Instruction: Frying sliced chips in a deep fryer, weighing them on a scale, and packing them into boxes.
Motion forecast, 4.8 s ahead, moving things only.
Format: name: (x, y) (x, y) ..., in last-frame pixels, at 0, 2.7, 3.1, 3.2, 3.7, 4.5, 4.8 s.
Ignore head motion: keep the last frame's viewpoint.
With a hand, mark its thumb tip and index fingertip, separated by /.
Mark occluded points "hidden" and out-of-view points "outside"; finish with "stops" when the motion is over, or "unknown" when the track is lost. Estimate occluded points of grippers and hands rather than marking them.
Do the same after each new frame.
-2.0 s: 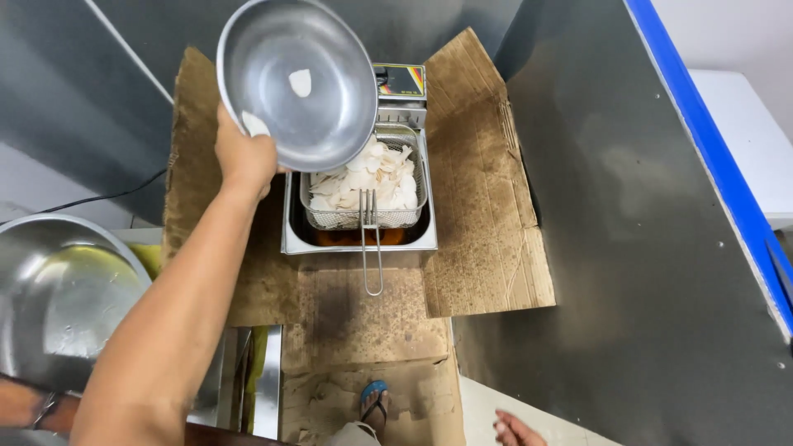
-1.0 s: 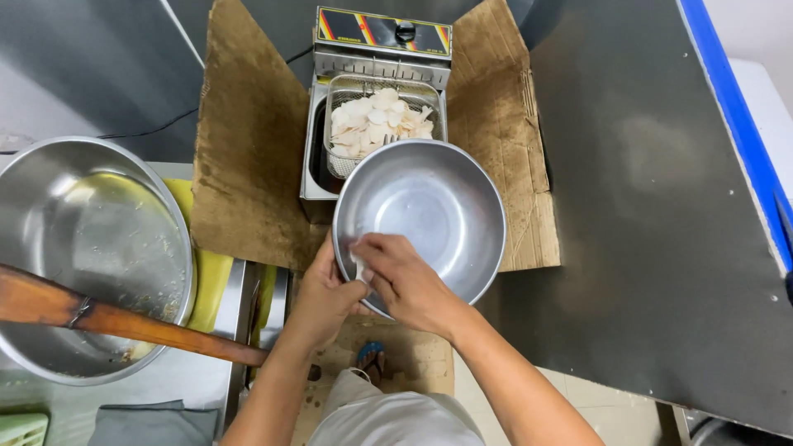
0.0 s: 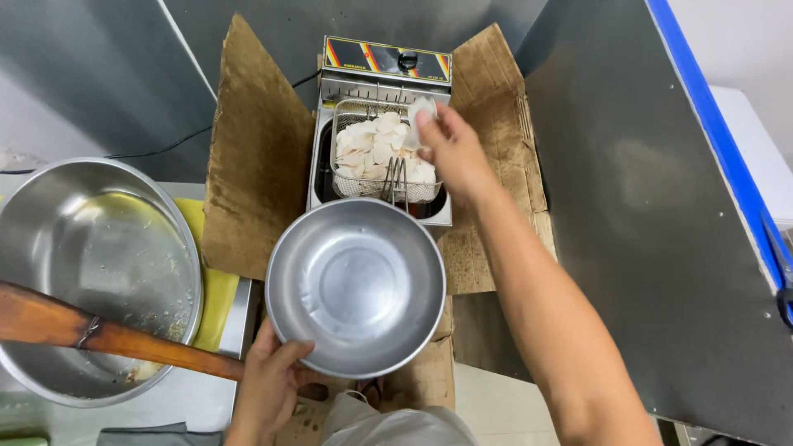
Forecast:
shallow steel bowl: (356, 287) hidden (415, 335) (443, 344) outside outside outside
right hand: (419, 130)/(430, 113) (430, 165)/(425, 160) (493, 327)/(480, 333) (533, 364)/(507, 392) outside outside outside

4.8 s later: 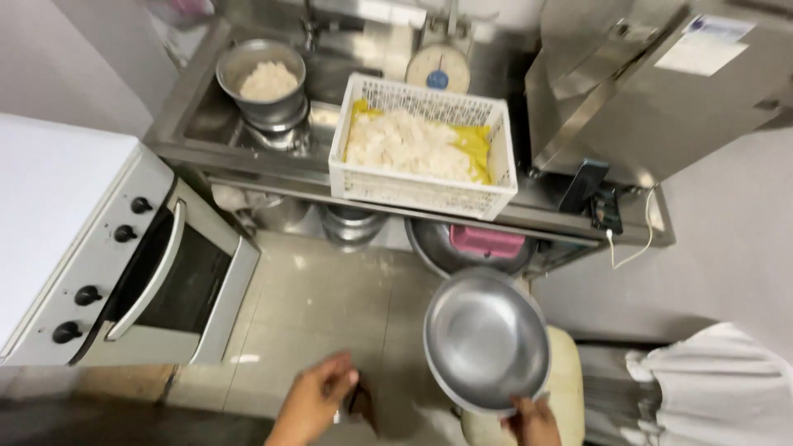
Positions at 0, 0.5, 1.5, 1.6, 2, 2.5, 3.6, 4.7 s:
shallow steel bowl: (487, 341) (479, 83) outside stops
handful of sliced chips: hidden hidden (412, 117) (412, 117) (400, 111) (394, 111) outside outside
left hand: (355, 372)/(351, 352) (339, 254)/(336, 244) (390, 116)/(376, 96) (393, 126)/(376, 100) (393, 125)/(380, 98) (389, 129)/(384, 110) outside (386, 97)/(374, 96)
right hand: (517, 391)/(511, 402) (508, 166)/(509, 171) (437, 125)/(453, 127) (426, 134)/(449, 132) (400, 117)/(426, 114) (387, 105)/(407, 100) outside (456, 114)/(456, 113)

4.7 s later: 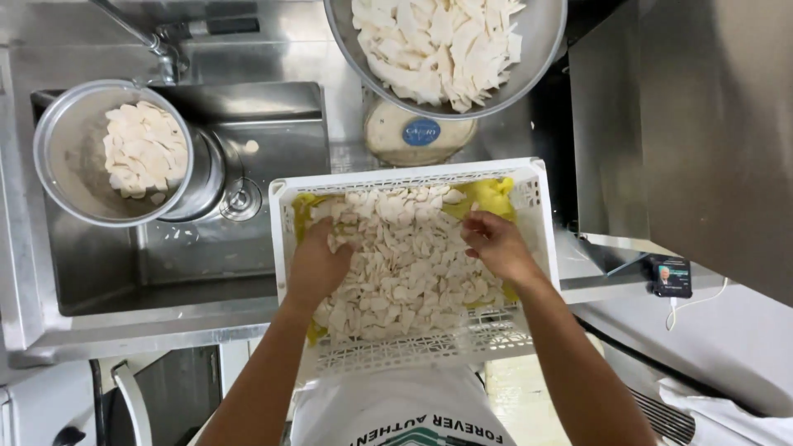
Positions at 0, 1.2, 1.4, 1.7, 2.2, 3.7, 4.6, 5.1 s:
handful of sliced chips: hidden hidden hidden (401, 262) (395, 283) (514, 78) (445, 71) (445, 71)
handful of sliced chips: hidden hidden hidden hidden hidden hidden (403, 270) (399, 290)
left hand: (353, 241)/(332, 219) (360, 225)/(360, 203) (377, 244)/(384, 217) (375, 295)/(358, 232) (384, 334)/(370, 250) (481, 155)/(486, 10) (350, 257)/(349, 232) (372, 293)/(362, 260)
right hand: (468, 232)/(466, 215) (421, 214)/(424, 196) (392, 247)/(389, 223) (429, 278)/(443, 225) (409, 328)/(409, 247) (486, 160)/(515, 15) (483, 267)/(478, 238) (429, 300)/(426, 266)

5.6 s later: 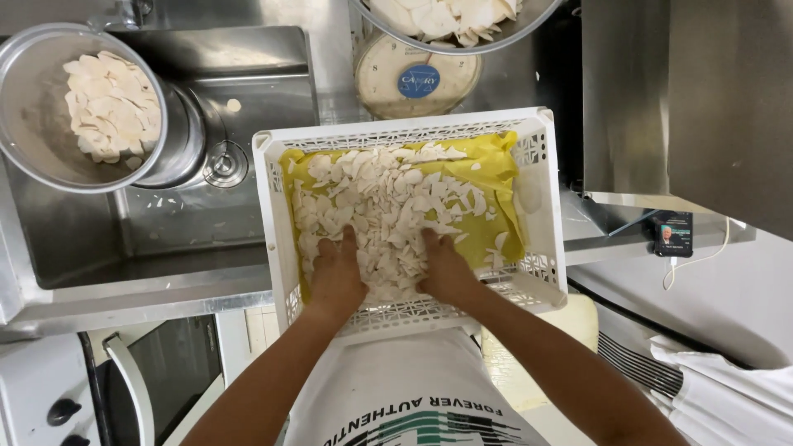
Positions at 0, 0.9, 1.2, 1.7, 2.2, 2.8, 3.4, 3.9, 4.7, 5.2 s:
handful of sliced chips: (392, 258) (378, 205) (377, 208) (471, 159) outside outside stops
left hand: (364, 285)/(345, 230) (370, 234)/(354, 179) (383, 240)/(364, 183) (446, 212)/(441, 98) outside (311, 149)/(312, 132) (338, 284)/(339, 268) (347, 288)/(342, 271) (377, 285)/(358, 258) (358, 294)/(342, 274)
right hand: (416, 291)/(421, 236) (377, 243)/(385, 179) (370, 258)/(373, 191) (469, 238)/(470, 126) outside (515, 133)/(511, 118) (473, 264)/(469, 246) (435, 285)/(436, 249) (392, 286)/(394, 252) (452, 282)/(458, 259)

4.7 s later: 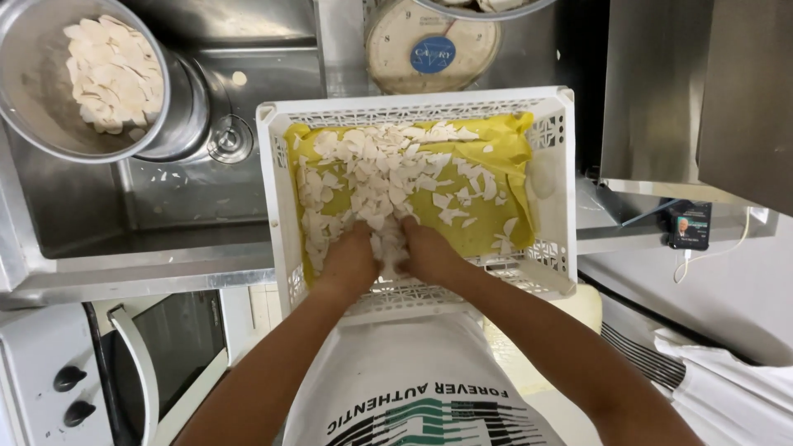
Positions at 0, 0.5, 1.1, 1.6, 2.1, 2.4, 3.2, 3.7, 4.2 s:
handful of sliced chips: hidden hidden hidden hidden (379, 184) (384, 167) (388, 209) (381, 203) (470, 136)
left hand: (382, 264)/(363, 237) (362, 273)/(347, 252) (366, 227)/(356, 228) (367, 221)/(340, 188) (349, 182)/(342, 154) (367, 169)/(365, 137) (373, 248)/(353, 178) (371, 226)/(367, 176) (433, 192)/(444, 74)
right hand: (397, 266)/(400, 232) (458, 264)/(465, 241) (440, 224)/(440, 211) (419, 196)/(435, 174) (448, 151)/(456, 132) (402, 156)/(411, 129) (406, 245)/(414, 174) (379, 241)/(378, 177) (450, 214)/(469, 83)

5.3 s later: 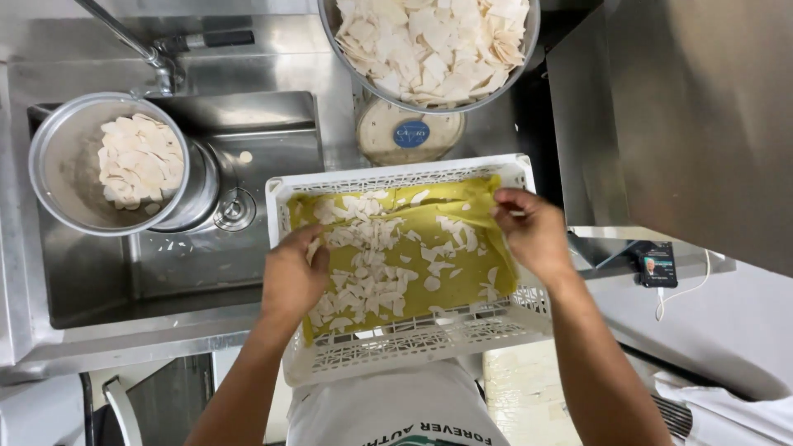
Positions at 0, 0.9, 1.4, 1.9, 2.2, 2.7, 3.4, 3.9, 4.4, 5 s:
yellow cloth liner: (403, 254) (401, 258) (398, 257) (405, 268) (409, 271) (404, 262) (409, 248) stops
left hand: (325, 244)/(323, 225) (329, 228)/(321, 207) (327, 223)/(325, 210) (332, 230)/(326, 213) (328, 233)/(330, 221) (316, 243)/(312, 239) (316, 245)/(316, 227) (319, 283)/(319, 270) (309, 276)/(309, 266) (313, 300)/(315, 287)
right hand: (493, 210)/(494, 196) (451, 203)/(466, 189) (454, 218)/(459, 210) (484, 246)/(484, 243) (492, 249)/(489, 237) (496, 232)/(498, 219) (467, 269)/(467, 261) (338, 336)/(324, 336) (323, 330)/(312, 328) (348, 269)/(345, 265)

